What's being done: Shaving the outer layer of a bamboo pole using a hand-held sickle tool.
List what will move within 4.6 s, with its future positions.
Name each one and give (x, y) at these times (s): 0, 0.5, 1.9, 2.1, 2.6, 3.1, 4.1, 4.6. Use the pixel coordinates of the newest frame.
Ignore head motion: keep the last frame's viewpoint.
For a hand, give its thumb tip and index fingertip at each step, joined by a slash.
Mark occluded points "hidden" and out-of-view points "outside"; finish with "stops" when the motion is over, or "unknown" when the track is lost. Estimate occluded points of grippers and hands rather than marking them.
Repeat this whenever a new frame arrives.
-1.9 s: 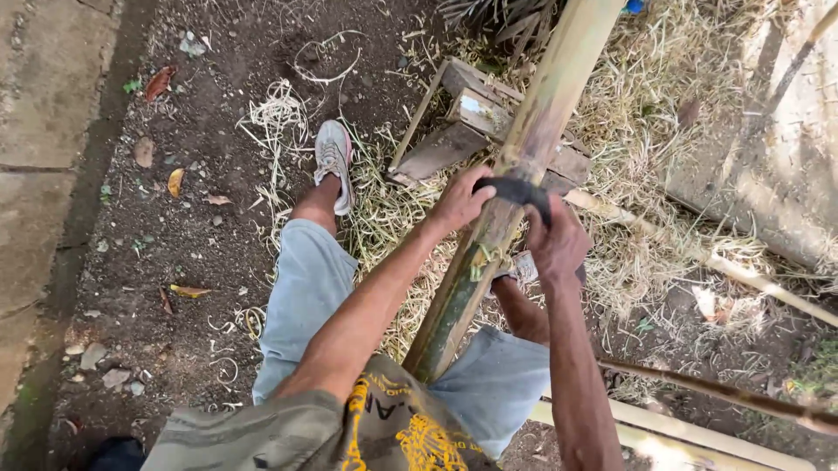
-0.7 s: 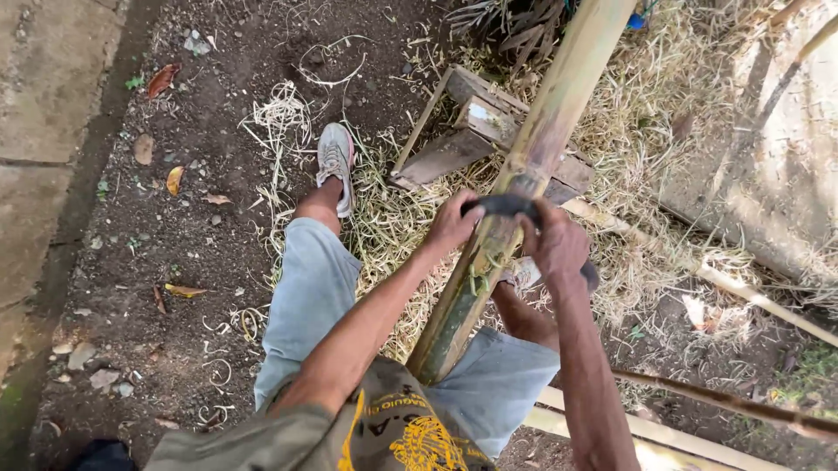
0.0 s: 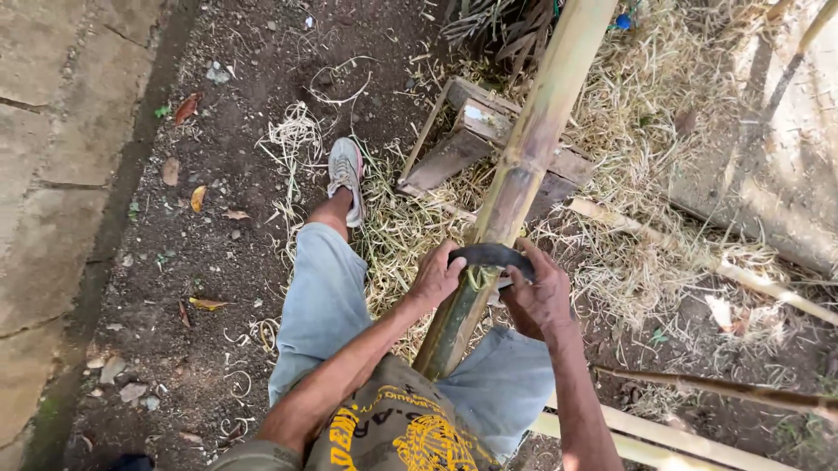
curved metal sickle: (499, 254) (526, 189) (518, 221) (498, 263) (526, 182) (501, 253) (504, 242) (524, 183)
left hand: (463, 260)/(457, 259) (486, 195)/(482, 196) (485, 219)/(480, 216) (467, 262)/(461, 259) (490, 186)/(484, 188) (470, 254)/(463, 249) (478, 242)/(473, 236) (493, 182)/(488, 184)
right hand: (508, 268)/(518, 240) (539, 203)/(556, 195) (532, 238)/(544, 244) (513, 275)/(525, 278) (538, 195)/(552, 198) (509, 269)/(522, 268) (515, 258)/(527, 255) (539, 201)/(547, 195)

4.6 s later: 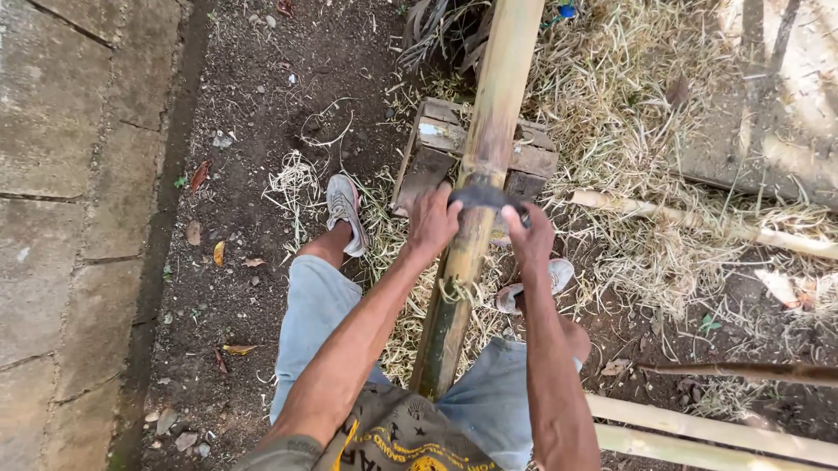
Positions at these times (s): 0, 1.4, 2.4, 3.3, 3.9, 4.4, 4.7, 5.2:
curved metal sickle: (490, 196) (473, 237) (494, 206) (484, 246) (488, 224) (485, 264) (498, 248) (491, 231)
left hand: (457, 200)/(452, 204) (445, 332)/(427, 293) (453, 214)/(441, 193) (451, 253)/(449, 246) (455, 231)/(451, 224) (450, 272)/(445, 260) (453, 258)/(460, 251) (450, 244)/(453, 244)
right hand: (510, 212)/(520, 205) (493, 258)/(498, 263) (509, 215)/(523, 212) (502, 265)/(518, 263) (506, 237)/(526, 232) (505, 279)/(522, 276) (515, 262)/(530, 261) (513, 246)/(530, 251)

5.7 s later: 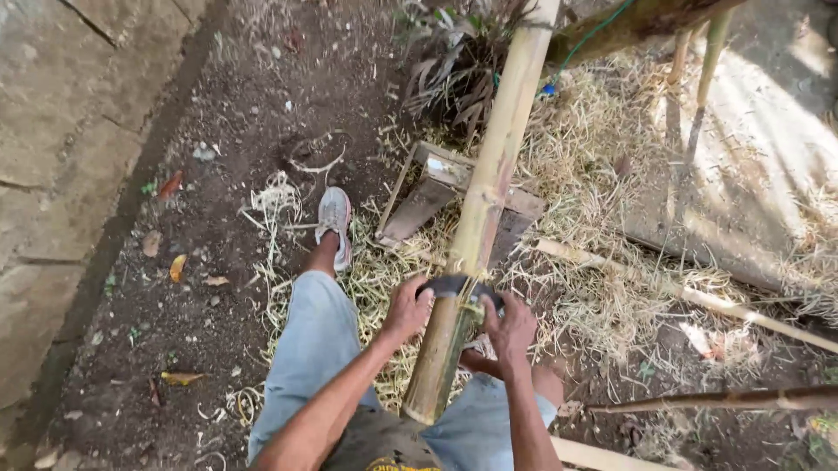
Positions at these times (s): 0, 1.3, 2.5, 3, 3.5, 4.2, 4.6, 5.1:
curved metal sickle: (466, 287) (476, 257) (467, 249) (453, 268) (455, 282) (442, 302) (508, 275) (535, 290)
left hand: (427, 292)/(429, 297) (439, 262)/(438, 268) (434, 257)/(437, 257) (421, 273)/(427, 273) (421, 294)/(421, 297) (411, 300)/(416, 301) (434, 304)/(419, 266) (489, 316)/(488, 317)
right hand: (487, 305)/(506, 298) (494, 271)/(505, 281) (491, 262)/(504, 264) (481, 279)/(495, 286) (477, 297)/(492, 301) (474, 320)/(488, 331) (515, 330)/(514, 347) (532, 340)/(517, 349)

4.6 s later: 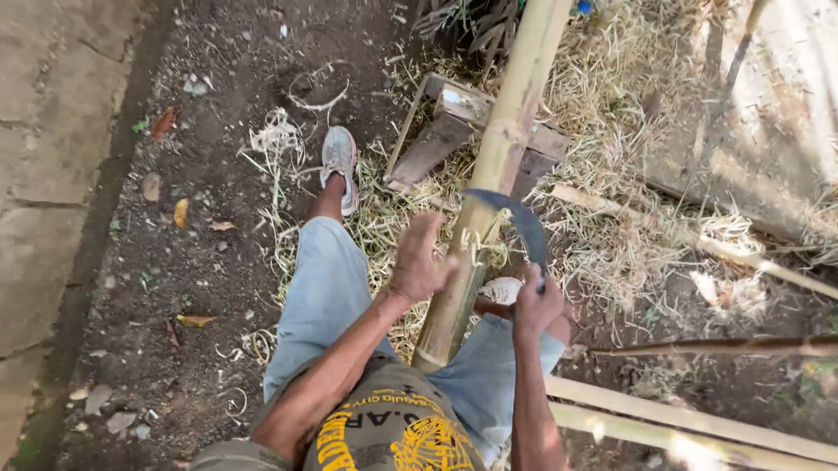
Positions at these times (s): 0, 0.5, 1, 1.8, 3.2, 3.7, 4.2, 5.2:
curved metal sickle: (521, 216) (549, 231) (549, 224) (527, 232) (493, 229) (502, 165) (483, 238) (486, 235)
left hand: (449, 246)/(432, 207) (502, 259)/(500, 260) (401, 267)/(397, 263) (476, 279)/(461, 262) (468, 221)/(463, 215) (465, 167)/(464, 169) (450, 244)/(447, 229) (449, 233)/(448, 231)
right hand: (528, 271)/(526, 288) (545, 281)/(529, 290) (543, 279)/(527, 286) (526, 278)/(512, 287) (503, 246)/(509, 240) (523, 182)/(528, 183) (498, 256)/(510, 249) (505, 242)/(511, 239)

